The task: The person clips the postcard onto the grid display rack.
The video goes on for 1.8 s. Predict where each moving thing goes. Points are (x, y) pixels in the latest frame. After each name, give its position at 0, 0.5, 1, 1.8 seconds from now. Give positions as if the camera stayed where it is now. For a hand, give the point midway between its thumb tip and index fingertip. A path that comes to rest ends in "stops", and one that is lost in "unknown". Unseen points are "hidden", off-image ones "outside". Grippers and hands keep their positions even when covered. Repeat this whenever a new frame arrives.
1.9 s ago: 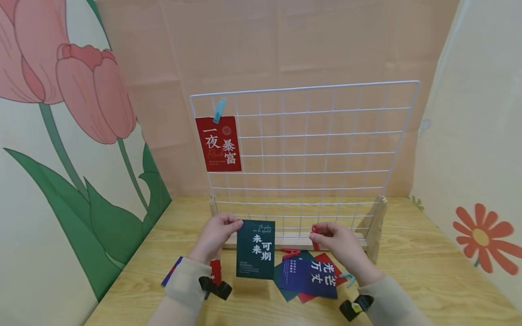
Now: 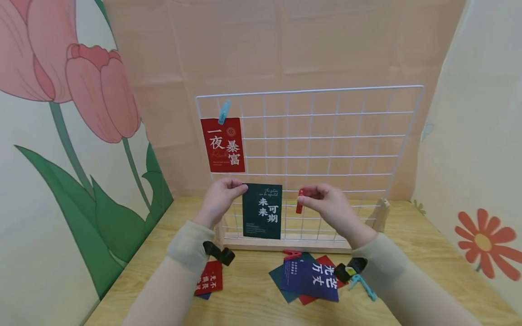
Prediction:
dark green postcard with large white characters: (263, 211) (264, 195) (264, 182) (265, 159)
red clothespin: (300, 202) (297, 185) (292, 170) (288, 138)
left hand: (255, 187) (255, 175) (256, 162) (256, 138)
right hand: (309, 195) (306, 179) (301, 164) (300, 131)

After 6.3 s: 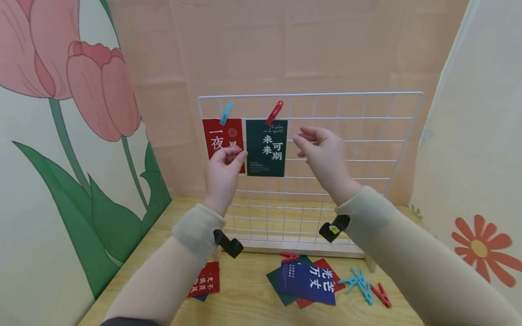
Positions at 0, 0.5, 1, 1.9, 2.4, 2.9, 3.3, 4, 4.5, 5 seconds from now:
navy blue postcard with white characters: (308, 283) (308, 283) (308, 283) (308, 283) (308, 283) (309, 283) (310, 283) (304, 285) (300, 290) (300, 302)
left hand: (253, 151) (258, 182) (266, 205) (283, 244) (292, 264) (304, 285) (306, 290) (307, 309) (307, 319) outside
right hand: (305, 132) (319, 175) (332, 201) (353, 245) (356, 267) (357, 289) (358, 292) (357, 294) (353, 294) (349, 295)

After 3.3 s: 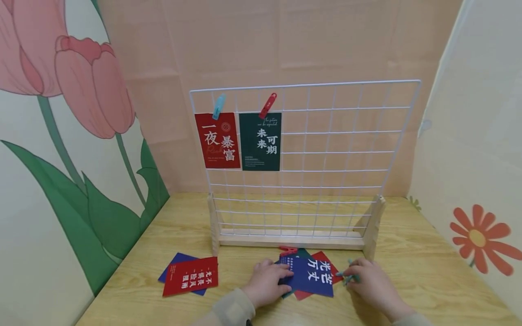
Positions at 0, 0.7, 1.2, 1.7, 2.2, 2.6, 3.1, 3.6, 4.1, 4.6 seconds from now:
navy blue postcard with white characters: (307, 276) (301, 279) (297, 283) (297, 295) (296, 296) (295, 296) (294, 296) (293, 297) (292, 296) (292, 292)
light blue clothespin: (346, 276) (345, 276) hidden hidden hidden hidden hidden hidden (338, 287) (332, 276)
left hand: (304, 283) (305, 301) (305, 311) (308, 322) (303, 292) (307, 273) (309, 273) (301, 272) (294, 269) (288, 260)
right hand: (355, 283) (355, 285) (350, 286) (346, 287) (343, 287) (343, 286) (343, 286) (340, 285) (338, 272) (338, 263)

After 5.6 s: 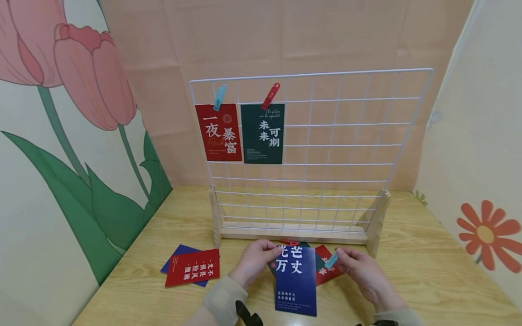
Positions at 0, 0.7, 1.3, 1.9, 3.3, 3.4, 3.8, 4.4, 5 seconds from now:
navy blue postcard with white characters: (295, 280) (296, 278) (294, 271) (294, 262) (298, 224) (298, 221) (300, 208) (301, 185) (306, 164)
light blue clothespin: (331, 261) (328, 260) (329, 253) (330, 242) (334, 202) (335, 197) (336, 176) (341, 147) (339, 119)
left hand: (291, 251) (289, 250) (287, 244) (286, 236) (290, 200) (290, 197) (293, 185) (294, 163) (299, 142)
right hand: (344, 253) (342, 252) (343, 244) (345, 234) (350, 194) (350, 188) (351, 167) (356, 138) (355, 109)

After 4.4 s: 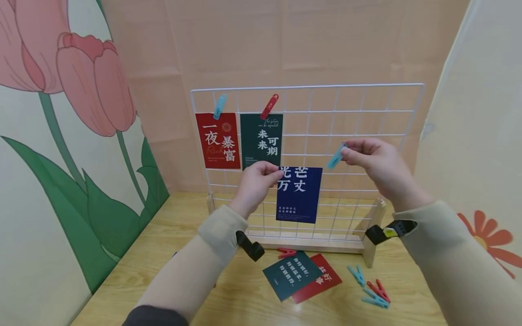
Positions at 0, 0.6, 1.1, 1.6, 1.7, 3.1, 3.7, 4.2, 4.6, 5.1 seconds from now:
navy blue postcard with white characters: (299, 194) (303, 173) (305, 160) (307, 147) (307, 146) stops
light blue clothespin: (337, 157) (336, 129) (333, 115) (325, 102) (324, 101) (314, 108) stops
left hand: (291, 172) (297, 151) (298, 139) (300, 126) (300, 125) (298, 118) (295, 128) (294, 146) (292, 166) (293, 195)
right hand: (352, 148) (351, 121) (350, 106) (343, 90) (341, 89) (328, 94) (335, 100) (341, 121) (339, 150) (341, 183)

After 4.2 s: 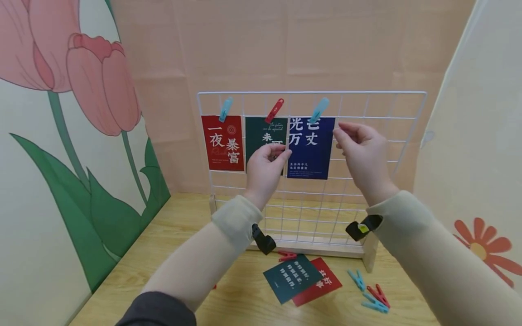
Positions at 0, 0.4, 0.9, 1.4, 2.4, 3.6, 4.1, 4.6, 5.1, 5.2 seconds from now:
teal postcard with three lines of white text: (293, 278) (293, 278) (293, 278) (293, 278) (294, 278) (295, 287) (293, 295) stops
red clothespin: (288, 255) (288, 255) (288, 255) (288, 255) (288, 255) (290, 263) (289, 268) (293, 264) stops
left hand: (299, 150) (296, 169) (296, 199) (292, 219) (292, 269) (292, 285) (294, 288) (303, 283) (313, 281) (315, 281)
right hand: (346, 126) (343, 155) (344, 187) (346, 216) (357, 262) (374, 300) (370, 302) (367, 304) stops

